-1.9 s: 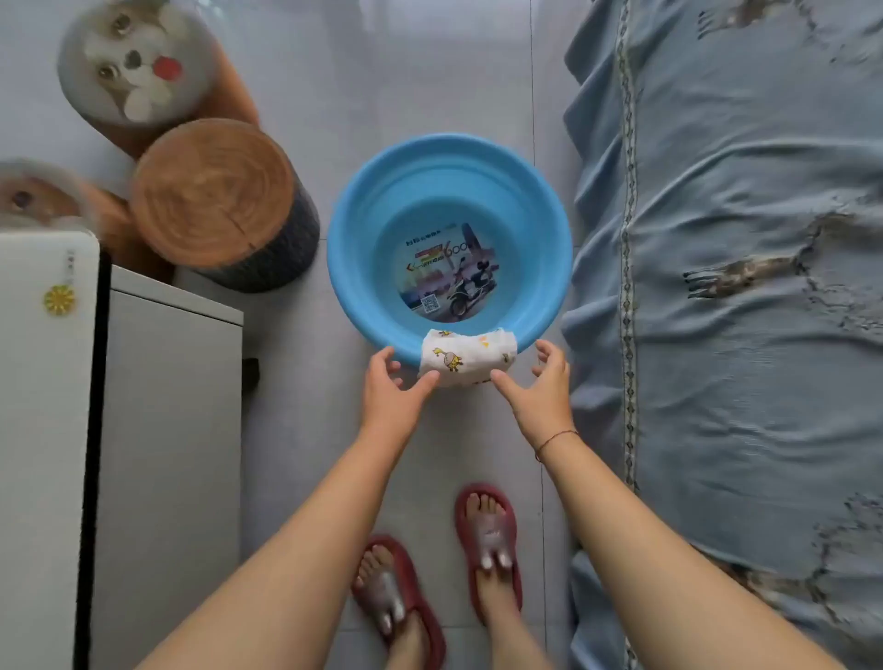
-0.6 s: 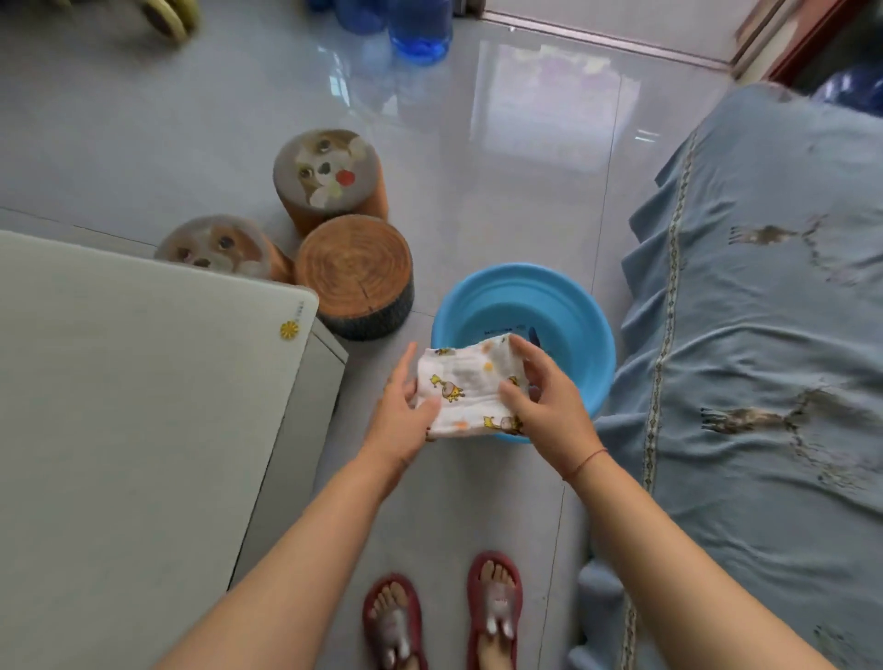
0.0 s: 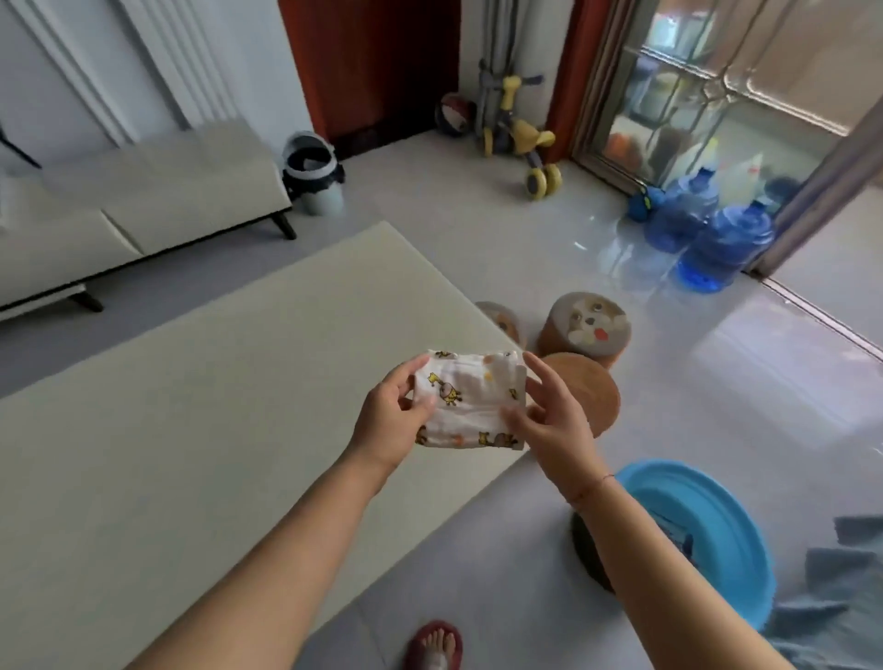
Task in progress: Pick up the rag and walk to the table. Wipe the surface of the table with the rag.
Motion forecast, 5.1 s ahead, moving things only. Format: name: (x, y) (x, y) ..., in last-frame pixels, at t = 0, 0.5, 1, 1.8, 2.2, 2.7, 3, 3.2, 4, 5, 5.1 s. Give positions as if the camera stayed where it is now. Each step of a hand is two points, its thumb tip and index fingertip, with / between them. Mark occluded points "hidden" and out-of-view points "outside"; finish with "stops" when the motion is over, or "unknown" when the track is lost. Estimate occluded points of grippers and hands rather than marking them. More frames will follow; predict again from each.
white patterned rag: (470, 399) (11, 647) outside outside outside outside outside outside outside outside outside
left hand: (430, 399)/(430, 355) outside outside outside outside outside outside outside outside outside outside
right hand: (509, 407)/(521, 352) (96, 605)/(39, 549) outside outside outside outside outside outside outside outside outside

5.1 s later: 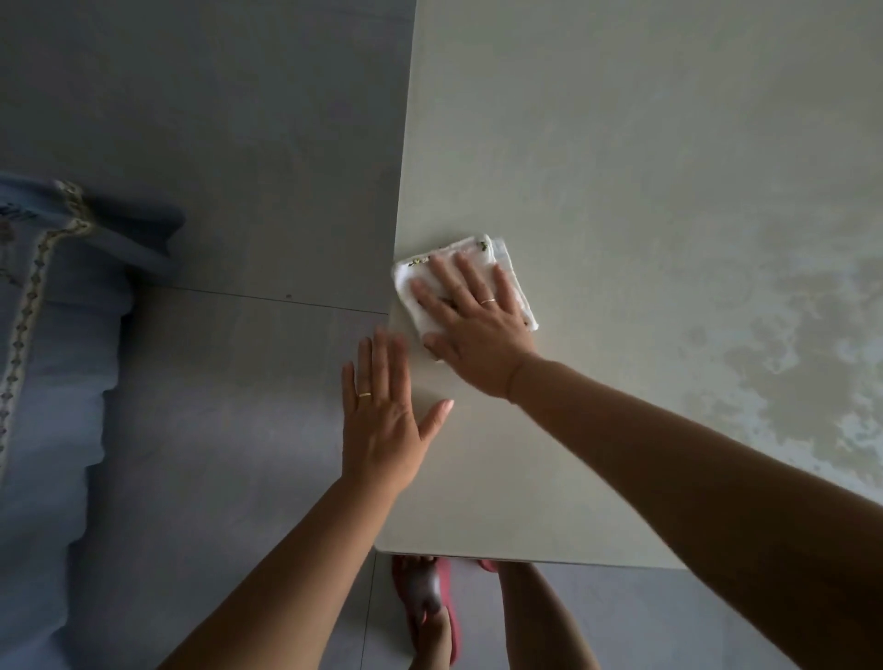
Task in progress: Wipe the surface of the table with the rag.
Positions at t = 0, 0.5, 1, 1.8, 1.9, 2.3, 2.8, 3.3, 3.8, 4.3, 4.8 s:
white patterned rag: (464, 293) (485, 242) (519, 194) (525, 125) (473, 141) (469, 125) (520, 77) (548, 31) (504, 15) outside outside
left hand: (445, 397)/(396, 344) (472, 387)/(438, 331) (473, 354)/(439, 302) (476, 241)/(431, 196) (475, 241)/(430, 199) (476, 240)/(431, 197) (494, 149)/(446, 106) (495, 146)/(452, 100) stops
right hand: (428, 334)/(416, 280) (452, 277)/(441, 227) (484, 210)/(483, 164) (476, 142)/(483, 95) (439, 171)/(430, 126) (436, 161)/(423, 114) (487, 104)/(485, 55) (510, 43)/outside (457, 27)/outside (444, 20)/outside outside

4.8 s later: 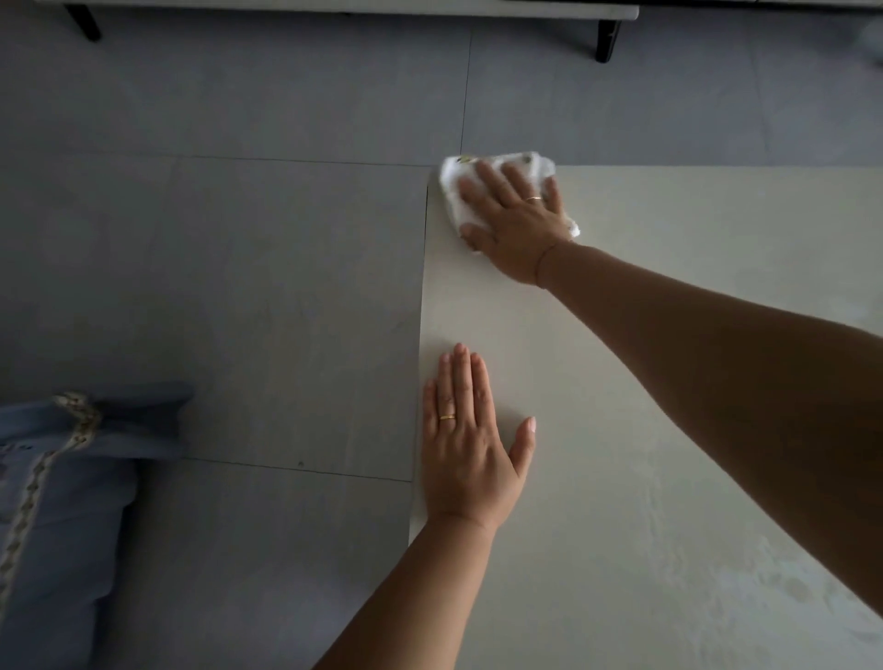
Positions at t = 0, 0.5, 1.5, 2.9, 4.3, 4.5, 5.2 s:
white patterned rag: (506, 200) (616, 187) (625, 288) (680, 373) (689, 558) (702, 583) outside
left hand: (522, 416)/(470, 361) (550, 364)/(506, 310) (554, 365)/(500, 313) (595, 474)/(550, 406) (580, 592)/(541, 517) (576, 595)/(545, 516) outside/(548, 622)
right hand: (470, 221)/(467, 174) (585, 198)/(593, 158) (584, 306)/(587, 266) (648, 384)/(642, 334) (633, 574)/(638, 511) (667, 614)/(647, 548) outside

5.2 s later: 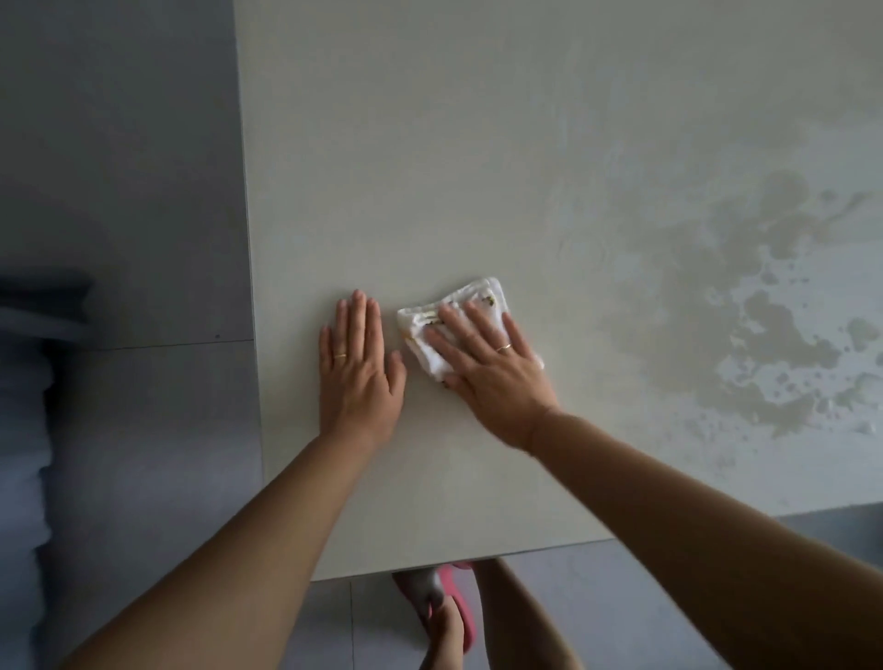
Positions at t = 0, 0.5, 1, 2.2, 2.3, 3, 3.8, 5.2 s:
white patterned rag: (466, 332) (506, 349) (508, 405) (556, 470) (551, 477) (619, 433) (618, 389) (568, 319)
left hand: (392, 352)/(367, 307) (380, 364)/(361, 317) (377, 394)/(356, 344) (380, 455)/(359, 401) (391, 453)/(360, 402) (458, 462)/(430, 406) (490, 369)/(464, 314) (495, 298)/(469, 245)
right hand: (448, 368)/(435, 324) (480, 375)/(471, 330) (469, 422)/(475, 375) (526, 494)/(525, 447) (508, 500)/(512, 450) (591, 455)/(590, 407) (588, 410)/(593, 360) (543, 345)/(532, 299)

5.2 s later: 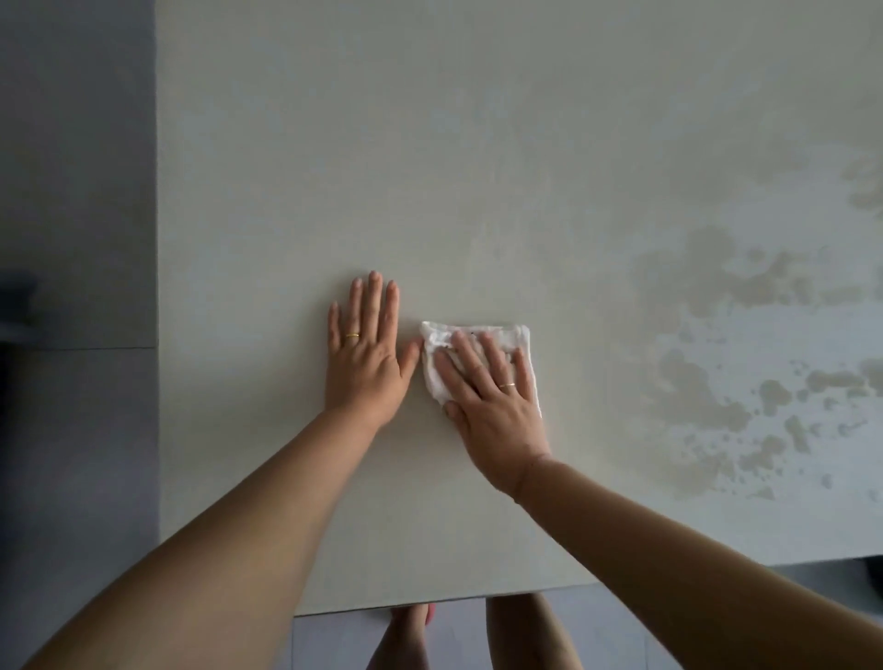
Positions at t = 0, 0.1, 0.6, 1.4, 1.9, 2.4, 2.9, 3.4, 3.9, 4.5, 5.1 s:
white patterned rag: (479, 370) (482, 356) (528, 258) (527, 197) (528, 164) (467, 149) (463, 110) (514, 58) (453, 55) (459, 7) outside
left hand: (411, 342)/(386, 287) (413, 341)/(387, 289) (416, 337)/(387, 290) (414, 250)/(388, 211) (415, 238)/(389, 203) (428, 173)/(398, 138) (426, 172)/(399, 134) (409, 113)/(379, 71) (408, 113)/(379, 82) (421, 93)/(388, 50) (421, 93)/(386, 49)
right hand: (452, 396)/(445, 348) (471, 379)/(455, 335) (497, 288)/(496, 241) (500, 220)/(500, 177) (491, 179)/(500, 136) (435, 169)/(433, 125) (442, 127)/(435, 86) (489, 68)/(496, 25) (418, 62)/(421, 19) (436, 19)/outside (462, 3)/outside

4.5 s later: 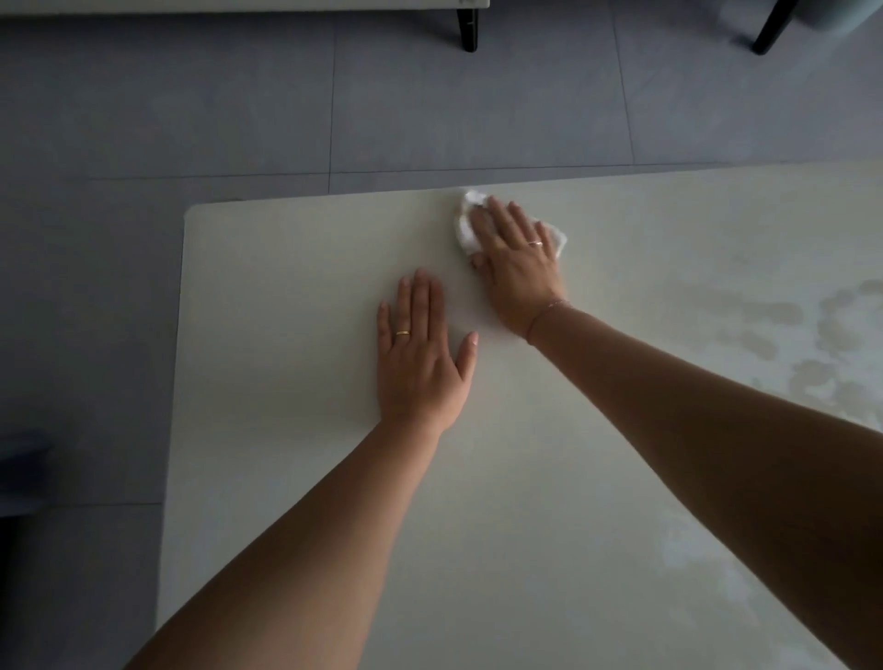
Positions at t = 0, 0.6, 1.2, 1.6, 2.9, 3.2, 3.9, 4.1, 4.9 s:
white patterned rag: (506, 233) (548, 216) (599, 219) (632, 272) (727, 416) (701, 462) (673, 577) (762, 554) outside
left hand: (467, 332)/(429, 282) (466, 331)/(426, 281) (534, 368)/(497, 318) (534, 369)/(497, 317) (608, 500)/(561, 432) (605, 590)/(556, 519) (599, 588)/(553, 517) (602, 605)/(555, 529) outside/(561, 644)
right hand: (481, 247)/(480, 201) (509, 226)/(517, 178) (573, 237)/(573, 194) (607, 295)/(604, 251) (693, 440)/(703, 389) (671, 491)/(667, 441) (640, 606)/(632, 550) (723, 574)/(734, 521) outside/(725, 632)

